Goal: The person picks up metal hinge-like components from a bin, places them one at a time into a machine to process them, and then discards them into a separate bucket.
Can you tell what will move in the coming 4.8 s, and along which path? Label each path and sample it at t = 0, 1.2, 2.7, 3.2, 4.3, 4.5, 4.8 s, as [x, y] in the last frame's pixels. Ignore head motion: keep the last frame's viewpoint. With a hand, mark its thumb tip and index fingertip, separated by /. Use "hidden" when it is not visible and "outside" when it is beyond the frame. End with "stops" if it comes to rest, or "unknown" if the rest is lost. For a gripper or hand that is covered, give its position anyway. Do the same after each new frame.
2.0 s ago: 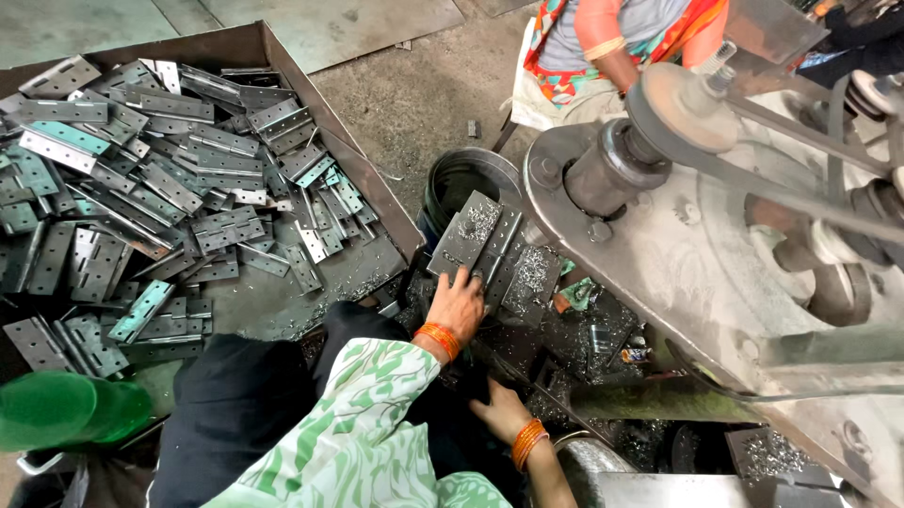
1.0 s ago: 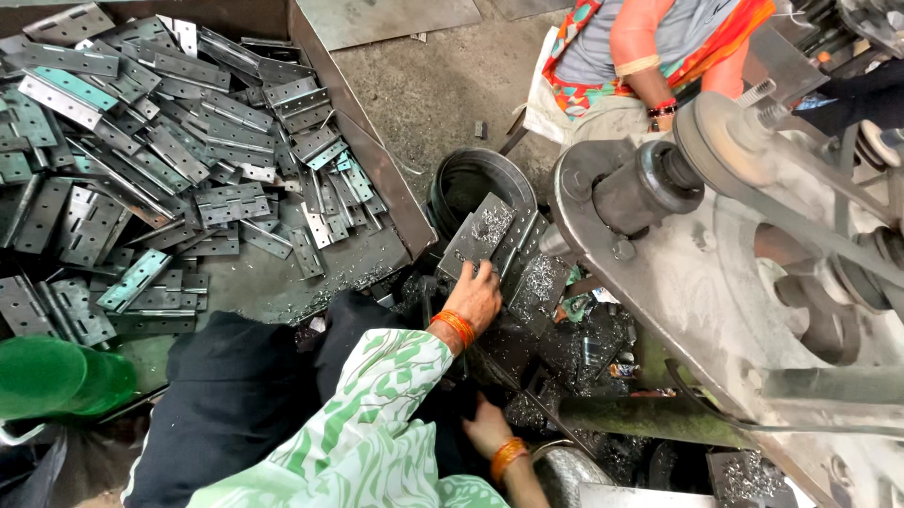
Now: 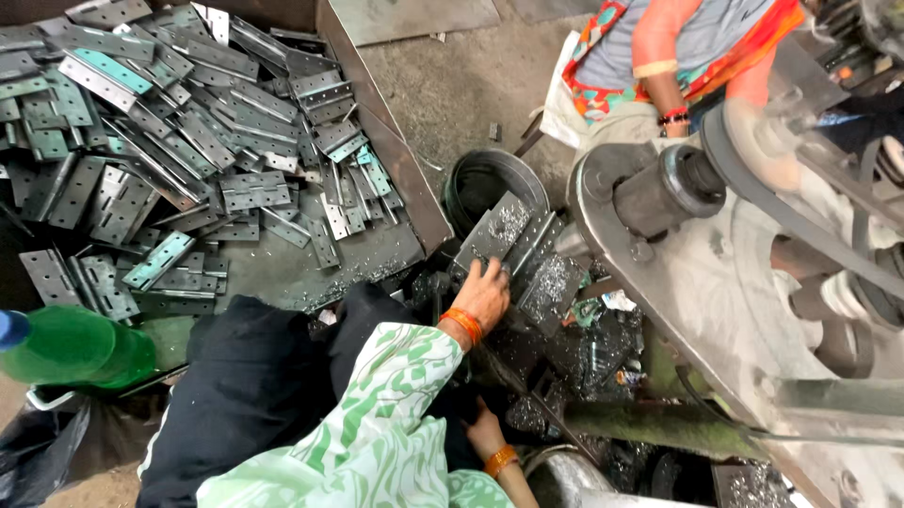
steel hinge with holes: [531, 246] [531, 253] [505, 282] [506, 289] [512, 275] [515, 271] [516, 265]
left hand: [498, 297]/[498, 285] [506, 276]/[507, 266] [485, 321]/[487, 305] [492, 314]/[498, 296] [493, 304]/[492, 293] [497, 297]/[497, 290] [500, 293]/[499, 285]
right hand: [457, 412]/[472, 387] [453, 412]/[468, 387] [479, 387]/[487, 372] [500, 362]/[513, 355] [501, 346]/[516, 322] [479, 397]/[498, 390] [456, 416]/[477, 399]

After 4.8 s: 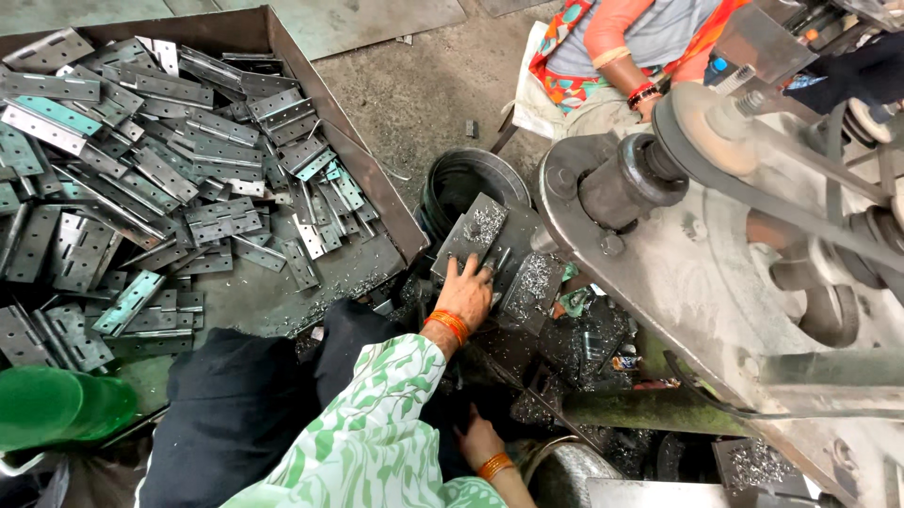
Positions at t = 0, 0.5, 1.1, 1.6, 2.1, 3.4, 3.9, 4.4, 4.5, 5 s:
steel hinge with holes: [499, 267] [500, 267] [508, 257] [511, 249] [511, 246] hidden hidden hidden hidden hidden
steel hinge with holes: [301, 264] [301, 264] [301, 264] [301, 264] [301, 264] [301, 264] [301, 264] [301, 264] [301, 264] [300, 243]
left hand: [485, 296]/[484, 288] [482, 296]/[483, 286] [487, 287]/[487, 278] [489, 284]/[492, 275] [489, 289]/[491, 279] [295, 287]/[294, 277] [292, 292]/[292, 285] [293, 292]/[294, 283] [295, 291]/[296, 281] [313, 263]/[280, 241]
right hand: [455, 424]/[475, 404] [469, 416]/[492, 392] [466, 420]/[479, 396] [453, 428]/[465, 400] [446, 430]/[456, 402] [472, 422]/[481, 404] stops

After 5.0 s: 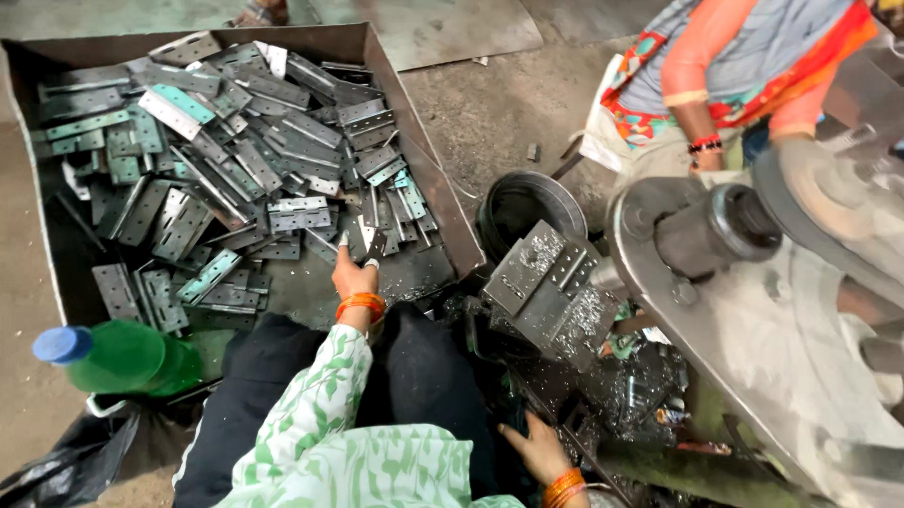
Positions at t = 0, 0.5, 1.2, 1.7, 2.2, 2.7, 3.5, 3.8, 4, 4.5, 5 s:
steel hinge with holes: [359, 241] [551, 282] [558, 273] [563, 267] [568, 263] [566, 261] [560, 268] [559, 270] [565, 262] [557, 276] [543, 292]
left hand: [372, 262]/[345, 238] [531, 347]/[532, 328] [529, 321]/[529, 308] [533, 320]/[530, 311] [532, 314]/[537, 298] [537, 304]/[542, 291] [539, 306]/[542, 294] [539, 302]/[541, 290] [542, 296]/[546, 284] [540, 316]/[535, 305] [530, 332]/[530, 303]
right hand: [502, 432]/[516, 416] [507, 418]/[517, 402] [498, 434]/[508, 418] [510, 416]/[523, 405] [485, 426]/[499, 404] [482, 436]/[497, 409] [487, 431]/[500, 412] [513, 418]/[515, 408] [481, 430]/[493, 413] [511, 418]/[512, 407] [503, 416]/[503, 410]

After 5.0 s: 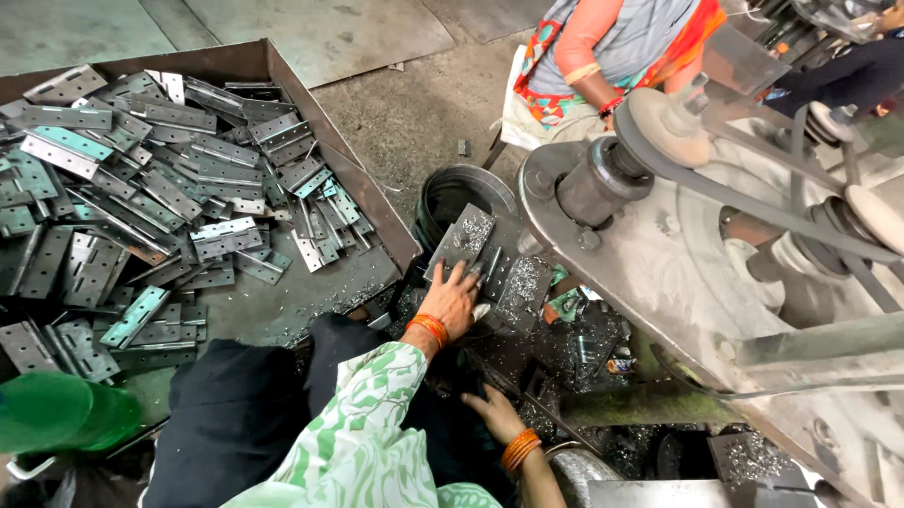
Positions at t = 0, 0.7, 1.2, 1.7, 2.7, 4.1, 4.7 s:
steel hinge with holes: [490, 272] [483, 283] [498, 305] [492, 292] [494, 269] [498, 260] [502, 257]
left hand: [479, 311]/[475, 284] [464, 316]/[465, 301] [468, 299]/[474, 284] [462, 293]/[467, 263] [480, 295]/[481, 286] [485, 288]/[488, 278] [480, 300]/[482, 285]
right hand: [466, 397]/[467, 391] [470, 387]/[470, 380] [507, 341]/[525, 315] [500, 321]/[508, 303] [462, 424]/[482, 398] [459, 436]/[480, 403] [466, 417]/[481, 388]

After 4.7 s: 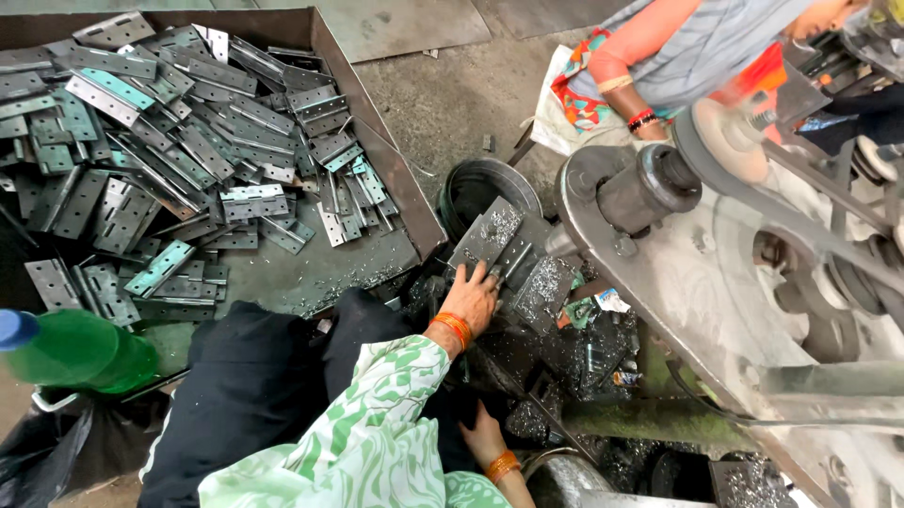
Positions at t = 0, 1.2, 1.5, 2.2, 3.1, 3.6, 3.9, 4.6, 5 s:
steel hinge with holes: [514, 262] [515, 257] [516, 248] [451, 230] hidden hidden hidden hidden hidden
steel hinge with holes: [338, 223] [338, 223] [338, 223] [338, 223] [318, 226] [330, 215] [321, 236] [504, 277] [519, 257]
left hand: [488, 303]/[491, 288] [491, 297]/[492, 283] [495, 292]/[496, 280] [455, 257]/[454, 221] [351, 260]/[326, 237] [340, 250]/[338, 232] [320, 258]/[301, 239] [473, 280]/[482, 251] [490, 305]/[488, 296]
right hand: [457, 416]/[475, 389] [455, 418]/[474, 392] [469, 411]/[481, 389] [458, 414]/[475, 395] [471, 408]/[475, 395] [472, 392]/[481, 383] [484, 394]/[488, 383] [480, 384]/[480, 379] [483, 384]/[489, 375]

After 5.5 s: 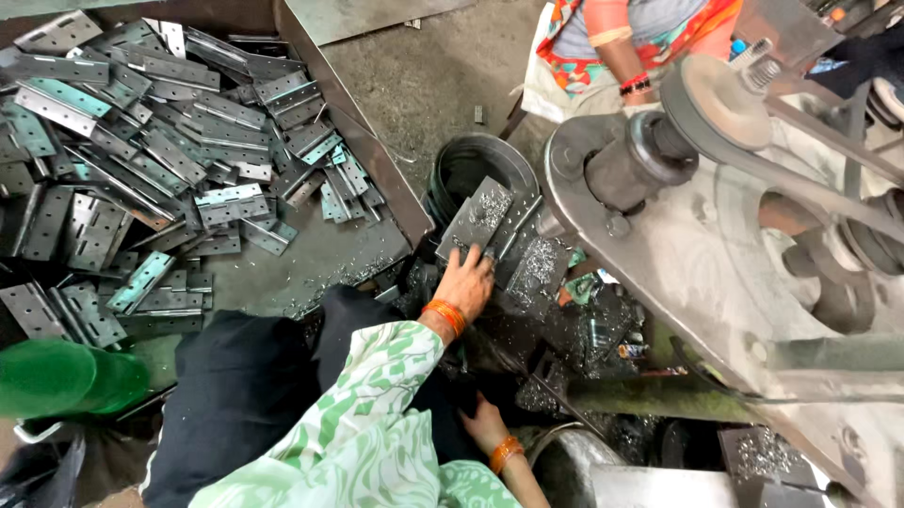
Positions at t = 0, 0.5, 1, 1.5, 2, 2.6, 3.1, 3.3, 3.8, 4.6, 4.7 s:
steel hinge with holes: [514, 230] [517, 235] [507, 235] [508, 234] [505, 245] [488, 284] [503, 310] [519, 306] [496, 272] [497, 266] [497, 265]
left hand: [485, 292]/[487, 278] [485, 279]/[489, 268] [489, 270]/[490, 262] [490, 267]/[491, 258] [490, 280]/[490, 270] [470, 315]/[473, 300] [471, 299]/[479, 285] [489, 292]/[493, 274] [473, 293]/[475, 269] [483, 294]/[484, 282] [484, 293]/[484, 282]
right hand: [456, 408]/[467, 388] [451, 422]/[459, 400] [444, 413]/[452, 393] [455, 414]/[466, 396] [471, 404]/[474, 397] [469, 395]/[467, 393] [512, 338]/[532, 312] [539, 323]/[551, 314] [493, 317]/[498, 301] [465, 408]/[490, 402] [466, 409]/[490, 403]

